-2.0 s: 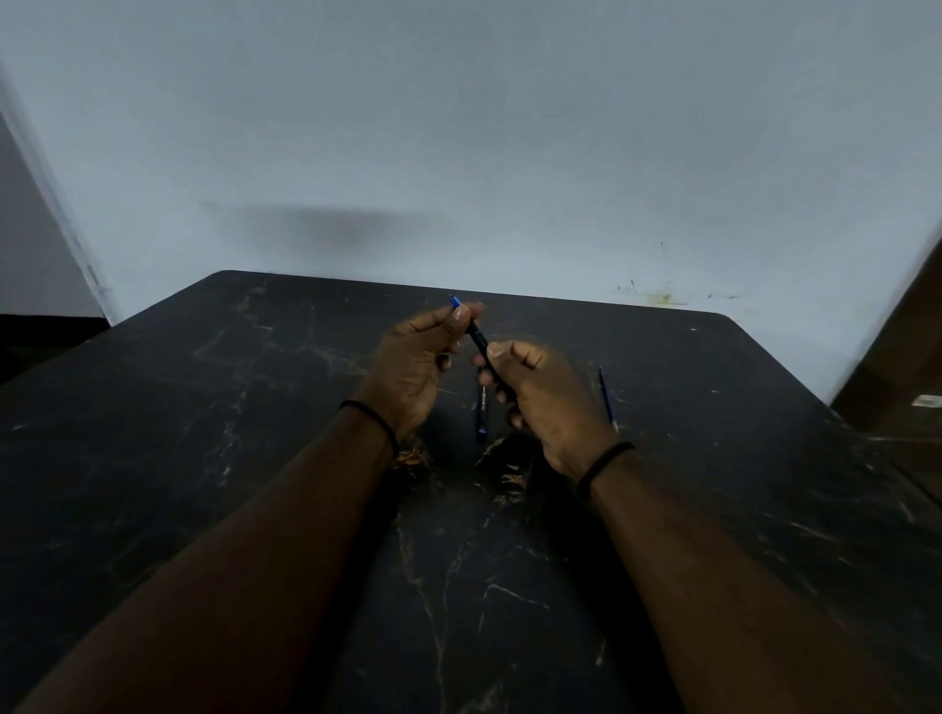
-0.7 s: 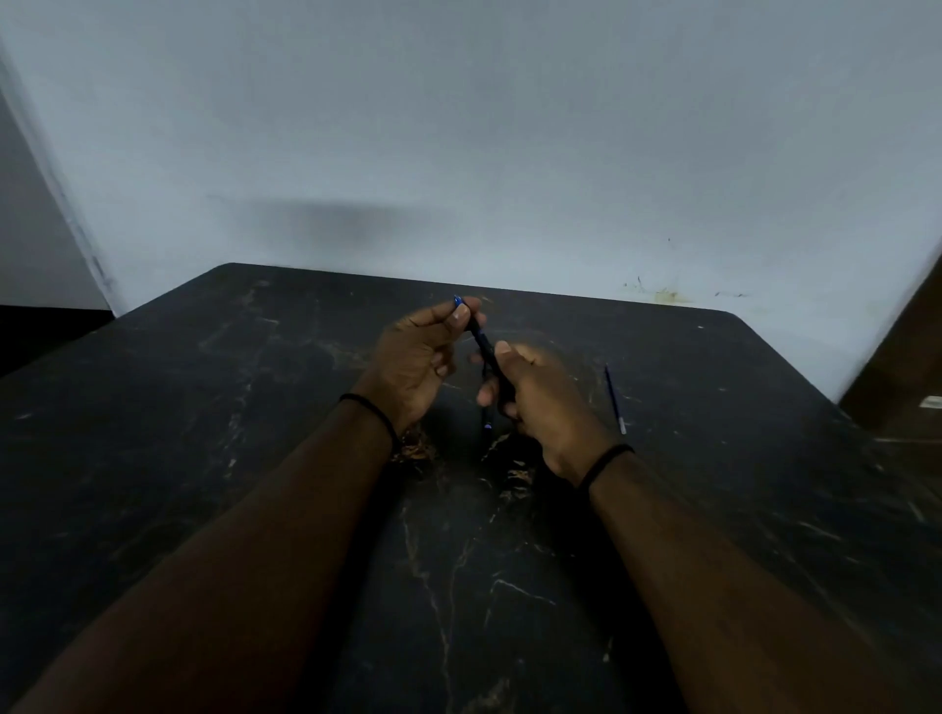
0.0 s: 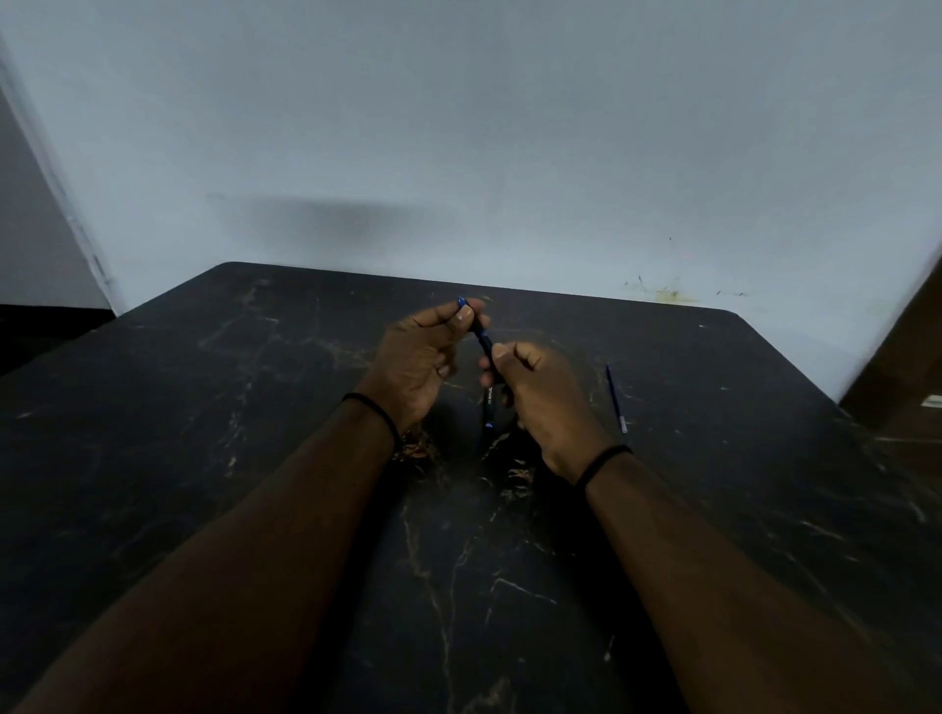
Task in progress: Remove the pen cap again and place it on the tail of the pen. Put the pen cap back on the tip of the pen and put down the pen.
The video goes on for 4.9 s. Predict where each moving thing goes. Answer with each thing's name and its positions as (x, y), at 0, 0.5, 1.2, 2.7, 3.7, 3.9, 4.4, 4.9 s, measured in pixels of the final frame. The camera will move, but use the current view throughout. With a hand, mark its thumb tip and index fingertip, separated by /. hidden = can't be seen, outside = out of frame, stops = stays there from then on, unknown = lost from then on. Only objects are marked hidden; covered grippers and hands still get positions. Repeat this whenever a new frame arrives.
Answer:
black pen barrel: (496, 365) (497, 366) (504, 361) (517, 369) (527, 363) (556, 335) (545, 330) (473, 310)
pen grip section with blue tip: (471, 315) (472, 316) (475, 319) (425, 306) hidden hidden hidden (479, 393)
blue ink refill: hidden hidden hidden (477, 337) (492, 326) (537, 286) (531, 280) (549, 276)
left hand: (465, 316)/(480, 308) (466, 317)/(480, 309) (469, 318)/(483, 313) (419, 294)/(428, 299) (452, 333)/(439, 355) (484, 338)/(495, 334) (518, 364)/(528, 372) (484, 330)/(481, 325)
right hand: (498, 343)/(480, 367) (501, 340)/(480, 366) (484, 361)/(499, 355) (496, 353)/(500, 366) (503, 343)/(506, 356) (538, 312)/(535, 317) (534, 308)/(530, 306) (538, 308)/(563, 271)

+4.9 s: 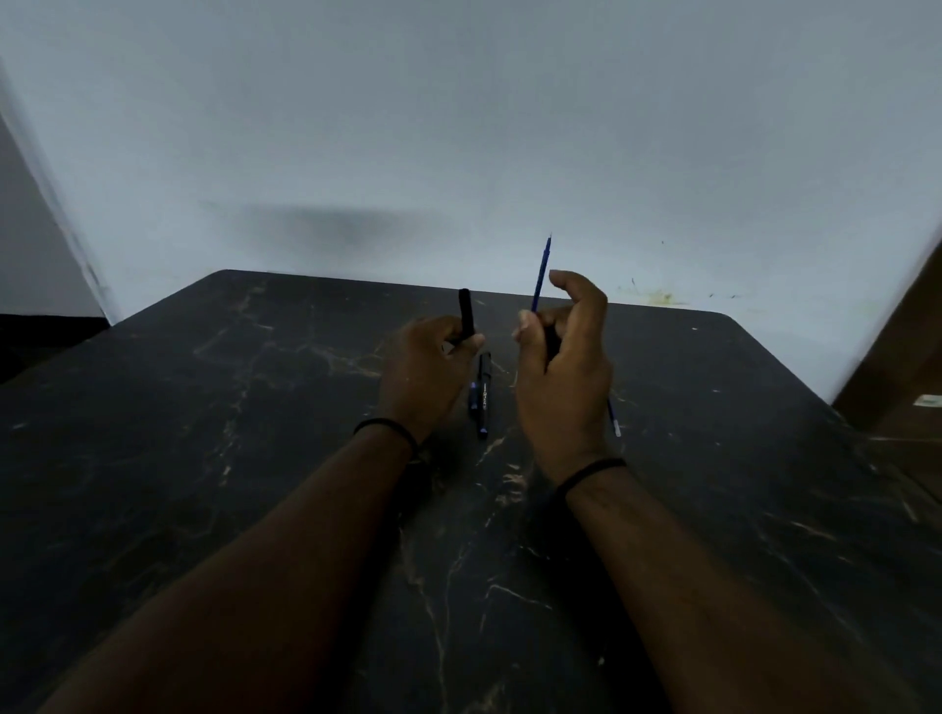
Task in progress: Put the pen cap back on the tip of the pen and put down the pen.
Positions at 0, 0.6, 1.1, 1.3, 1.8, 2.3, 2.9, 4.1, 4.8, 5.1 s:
black pen barrel: (467, 317) (471, 317) (473, 318) (473, 319) (472, 319) (473, 319) (473, 320) (477, 335) (491, 336) (504, 339)
blue ink refill: (540, 283) (586, 364) (589, 370) (589, 370) hidden hidden hidden hidden hidden hidden
blue ink refill: hidden (534, 397) (534, 397) (534, 397) (534, 397) (528, 387) (531, 319) (544, 313) (515, 300) (505, 295)
left hand: (477, 336)/(474, 331) (481, 336)/(477, 332) (482, 339)/(478, 336) (482, 338)/(478, 337) (483, 338)/(478, 338) (483, 340)/(478, 339) (481, 339)/(478, 337) (477, 347)/(473, 345) (492, 344)/(492, 340) (504, 352)/(499, 360)
right hand: (530, 315)/(554, 277) (591, 381)/(598, 402) (588, 369)/(601, 392) (590, 367)/(599, 390) (590, 366)/(601, 378) (530, 386)/(551, 392) (529, 349)/(540, 349) (555, 303)/(528, 297) (517, 314)/(519, 301) (511, 327)/(514, 321)

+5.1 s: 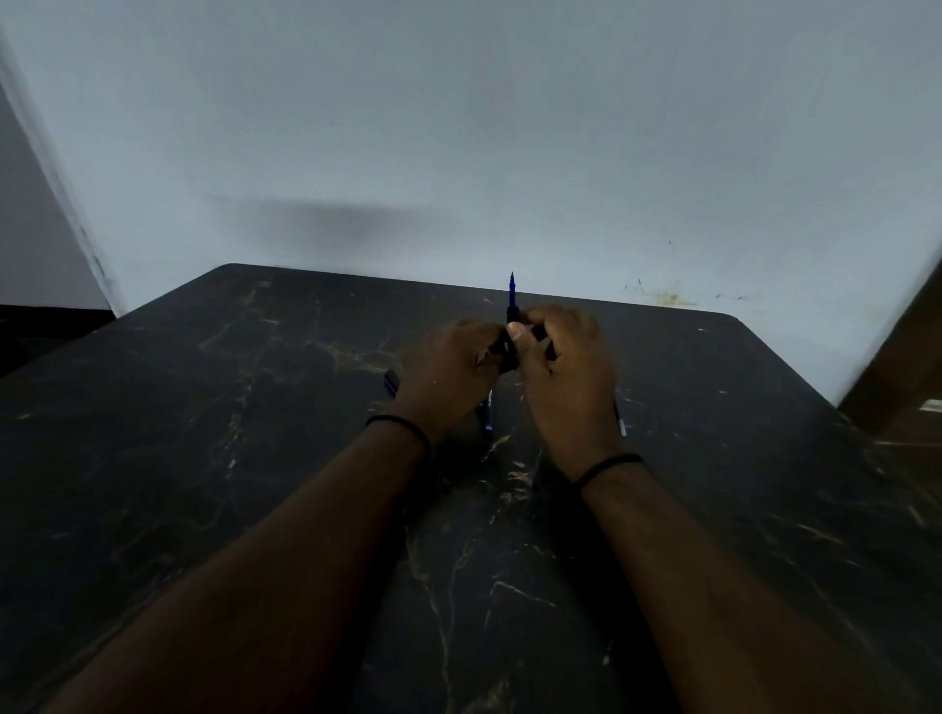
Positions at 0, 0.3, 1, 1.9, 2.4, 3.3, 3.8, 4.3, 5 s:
black pen barrel: (511, 336) (542, 325) (540, 324) (531, 356) (531, 361) (525, 358) (526, 358) (525, 358) (517, 365)
pen grip section with blue tip: (479, 396) (479, 396) (473, 398) (431, 313) (438, 314) (478, 329) stops
blue ink refill: (512, 291) (549, 272) (531, 278) (480, 327) (476, 337) hidden hidden hidden hidden
left hand: (510, 349)/(505, 357) (444, 300)/(426, 350) (479, 375)/(439, 391) (412, 299)/(430, 316) (420, 310)/(441, 316) (463, 317)/(471, 334) (466, 319)/(471, 336) (466, 318)/(470, 334) (482, 325)/(484, 333)
right hand: (518, 324)/(521, 318) (541, 314)/(547, 317) (533, 321)/(541, 325) (514, 340)/(517, 354) (511, 350)/(513, 362) (506, 348)/(509, 347) (512, 343)/(513, 367) (508, 343)/(511, 373) (501, 361)/(515, 362)

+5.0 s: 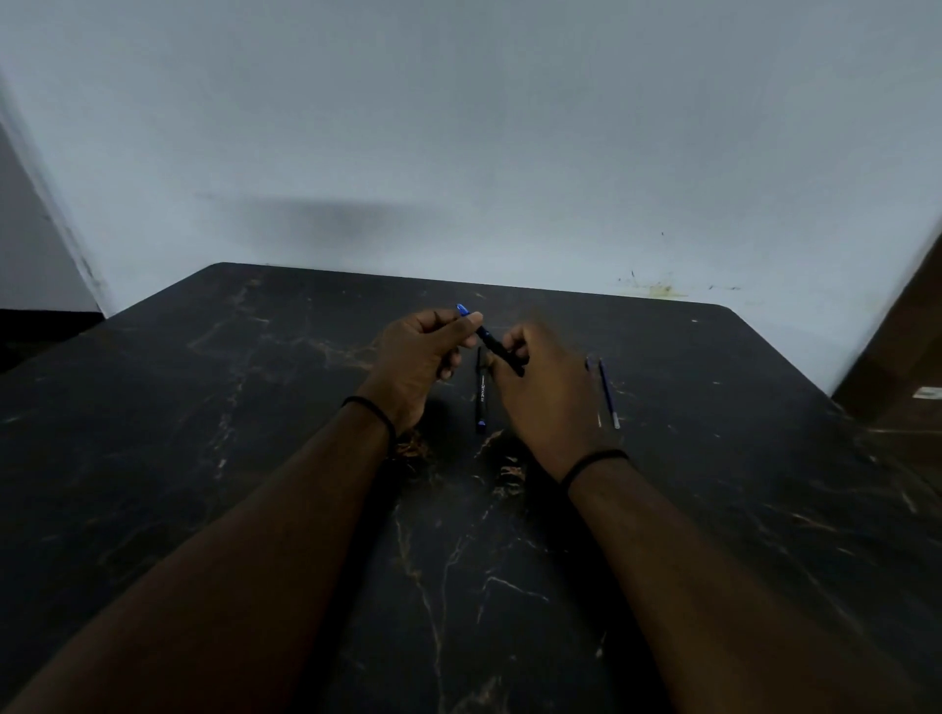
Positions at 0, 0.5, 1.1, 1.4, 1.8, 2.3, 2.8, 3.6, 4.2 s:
black pen barrel: (509, 359) (511, 355) (510, 355) (511, 359) (512, 358) (508, 359) (496, 349) (506, 351) (490, 372)
pen grip section with blue tip: (473, 321) (473, 322) (470, 323) (471, 324) (471, 325) (467, 327) (471, 316) (473, 315) (452, 353)
left hand: (473, 319)/(476, 328) (473, 323)/(478, 325) (466, 324)/(476, 323) (467, 327)/(479, 325) (464, 327)/(477, 326) (474, 321)/(474, 331) (461, 294)/(442, 347) (431, 328)/(432, 323) (411, 325)/(412, 311)
right hand: (493, 355)/(507, 356) (499, 357)/(509, 358) (499, 341)/(508, 377) (496, 353)/(507, 374) (496, 352)/(504, 368) (491, 359)/(499, 367) (491, 345)/(489, 376) (499, 345)/(501, 372) (479, 370)/(483, 381)

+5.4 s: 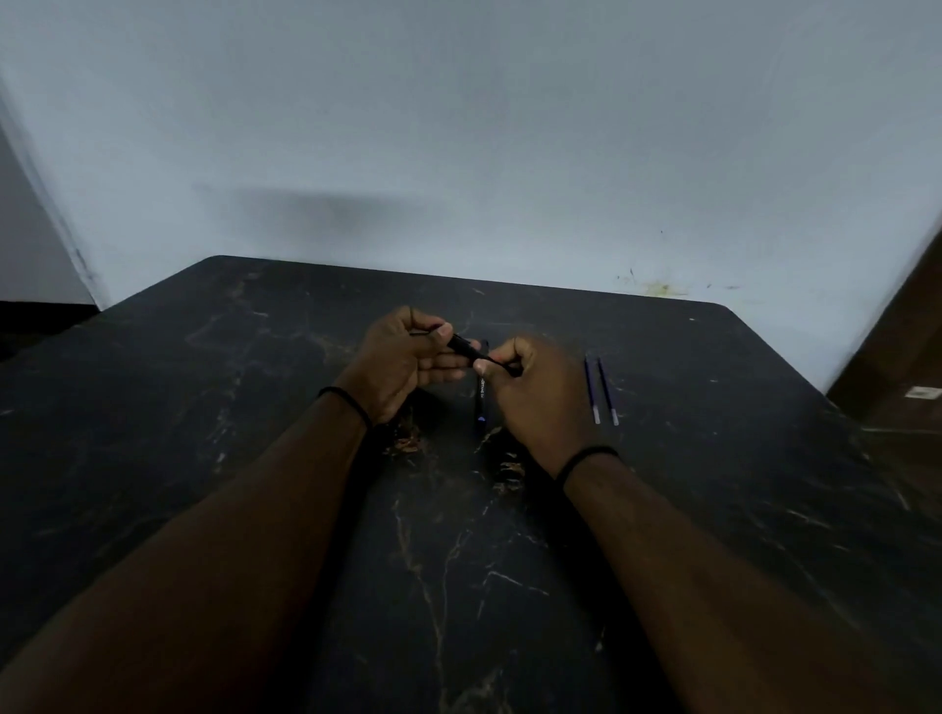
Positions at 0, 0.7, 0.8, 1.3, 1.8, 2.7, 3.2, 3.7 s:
black pen barrel: (495, 362) (491, 356) (490, 354) (476, 355) (476, 361) (514, 354) (497, 367) (493, 357)
black pen cap: (456, 343) (439, 328) (436, 327) (431, 326) (430, 327) (508, 323) (497, 350) (494, 347)
left hand: (449, 328)/(440, 326) (422, 310)/(428, 305) (419, 310)/(424, 306) (415, 309)/(420, 304) (413, 308)/(421, 303) (435, 304)/(435, 315) (451, 318)/(451, 326) (451, 319)/(450, 330)
right hand: (481, 361)/(490, 372) (478, 361)/(485, 351) (483, 360)/(487, 357) (486, 343)/(483, 385) (490, 344)/(471, 373) (512, 356)/(529, 383) (500, 361)/(517, 377) (499, 346)/(516, 373)

